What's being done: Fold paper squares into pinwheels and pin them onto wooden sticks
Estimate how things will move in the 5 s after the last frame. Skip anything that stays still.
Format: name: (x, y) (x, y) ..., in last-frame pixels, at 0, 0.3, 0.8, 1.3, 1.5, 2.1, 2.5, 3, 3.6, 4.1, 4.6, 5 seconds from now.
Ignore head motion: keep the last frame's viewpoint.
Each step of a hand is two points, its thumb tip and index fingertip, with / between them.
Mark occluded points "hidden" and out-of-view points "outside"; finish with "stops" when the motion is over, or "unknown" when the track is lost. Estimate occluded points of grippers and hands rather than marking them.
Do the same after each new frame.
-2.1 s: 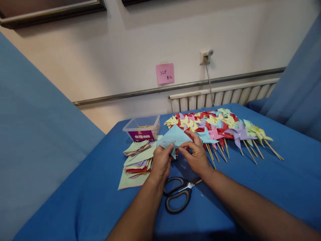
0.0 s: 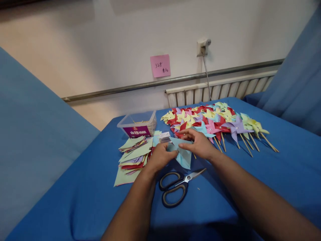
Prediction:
light blue paper pinwheel: (181, 149) (179, 147) (177, 140) (174, 141) (168, 139) (172, 139) (172, 138) (173, 138) (173, 138) (172, 138) (179, 148) (179, 149)
left hand: (179, 153)/(178, 153) (178, 151)/(177, 154) (179, 145)/(175, 145) (174, 143)/(170, 143) (169, 141)/(168, 136) (175, 142)/(171, 144) (177, 142)/(172, 145) (178, 142)/(174, 146) (177, 142)/(174, 145) (177, 143)/(172, 145) (176, 153)/(172, 155) (177, 155)/(174, 156)
right hand: (179, 146)/(179, 134) (178, 149)/(178, 142) (178, 141)/(181, 136) (178, 144)/(182, 130) (178, 149)/(174, 136) (179, 144)/(181, 147) (180, 143)/(182, 146) (180, 143)/(182, 146) (180, 143)/(182, 147) (179, 143)/(181, 145) (180, 144)/(180, 137) (177, 151)/(178, 145)

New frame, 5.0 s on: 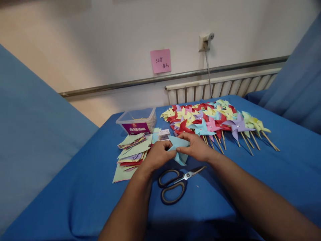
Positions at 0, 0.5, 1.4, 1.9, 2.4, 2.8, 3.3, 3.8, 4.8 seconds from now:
light blue paper pinwheel: (179, 147) (179, 139) (170, 138) (173, 138) (174, 139) (174, 139) (176, 143) (179, 154) (176, 140)
left hand: (176, 152)/(173, 154) (178, 142)/(175, 144) (170, 139)/(167, 134) (174, 141)/(173, 140) (177, 142)/(171, 143) (178, 142)/(172, 144) (176, 145)/(174, 146) (175, 157)/(169, 157) (177, 143)/(175, 143)
right hand: (176, 149)/(177, 143) (179, 137)/(182, 133) (177, 149)/(170, 144) (177, 142)/(179, 146) (178, 142)/(181, 146) (178, 142)/(181, 146) (179, 137)/(183, 128) (178, 154)/(175, 144) (176, 139)/(180, 135)

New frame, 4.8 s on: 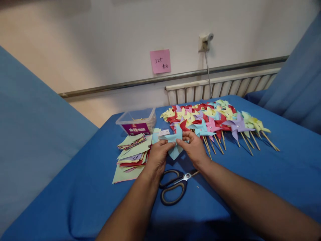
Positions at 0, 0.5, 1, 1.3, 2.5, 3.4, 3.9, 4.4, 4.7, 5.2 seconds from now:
light blue paper pinwheel: (176, 140) (168, 138) (172, 138) (173, 137) (173, 138) (174, 138) (178, 138) (167, 137) (163, 134) (161, 134)
left hand: (177, 143)/(174, 143) (169, 139)/(166, 135) (174, 141)/(169, 143) (175, 141)/(170, 144) (176, 141)/(171, 144) (175, 142)/(171, 144) (178, 143)/(174, 142) (168, 137)/(164, 138) (162, 135)/(157, 137) (161, 135)/(157, 137)
right hand: (176, 140)/(180, 135) (175, 150)/(170, 144) (177, 141)/(179, 145) (177, 140)/(179, 145) (179, 141)/(180, 145) (179, 141)/(181, 142) (177, 140)/(181, 135) (177, 139)/(178, 137) (170, 150)/(167, 149) (168, 156)/(166, 157)

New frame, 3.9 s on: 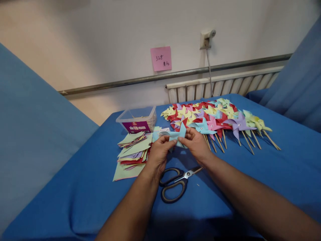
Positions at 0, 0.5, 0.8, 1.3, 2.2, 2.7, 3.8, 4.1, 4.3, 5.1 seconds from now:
light blue paper pinwheel: (178, 136) (168, 135) (163, 132) (161, 132) (162, 132) (162, 132) (175, 135) stops
left hand: (179, 141)/(174, 140) (168, 136)/(164, 136) (162, 133)/(157, 135) (162, 133)/(157, 135) (162, 133)/(158, 135) (163, 133)/(159, 135) (175, 138)/(171, 141) (176, 139)/(173, 140) (176, 140)/(173, 139) (176, 139)/(172, 143)
right hand: (177, 138)/(181, 133) (177, 137)/(178, 135) (170, 149)/(167, 148) (168, 154)/(166, 155) (171, 154)/(166, 152) (171, 152)/(169, 152) (179, 139)/(177, 139) stops

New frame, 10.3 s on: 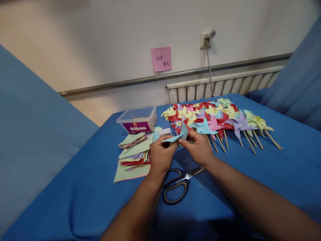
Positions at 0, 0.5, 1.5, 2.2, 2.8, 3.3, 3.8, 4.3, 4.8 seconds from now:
light blue paper pinwheel: (179, 136) (179, 136) (180, 136) (179, 135) (179, 135) (179, 136) (182, 131) (172, 131) (167, 134)
left hand: (178, 141)/(177, 138) (178, 141)/(176, 138) (178, 139)/(176, 143) (177, 139)/(176, 143) (178, 139)/(174, 141) (178, 139)/(174, 140) (178, 141)/(177, 135) (175, 137)/(176, 133) (172, 135)/(169, 137)
right hand: (178, 140)/(180, 140) (178, 140)/(179, 139) (178, 140)/(179, 138) (178, 139)/(180, 139) (179, 137)/(179, 137) (177, 138)/(179, 138) (183, 133)/(184, 135) (175, 147)/(171, 134) (175, 148)/(169, 138)

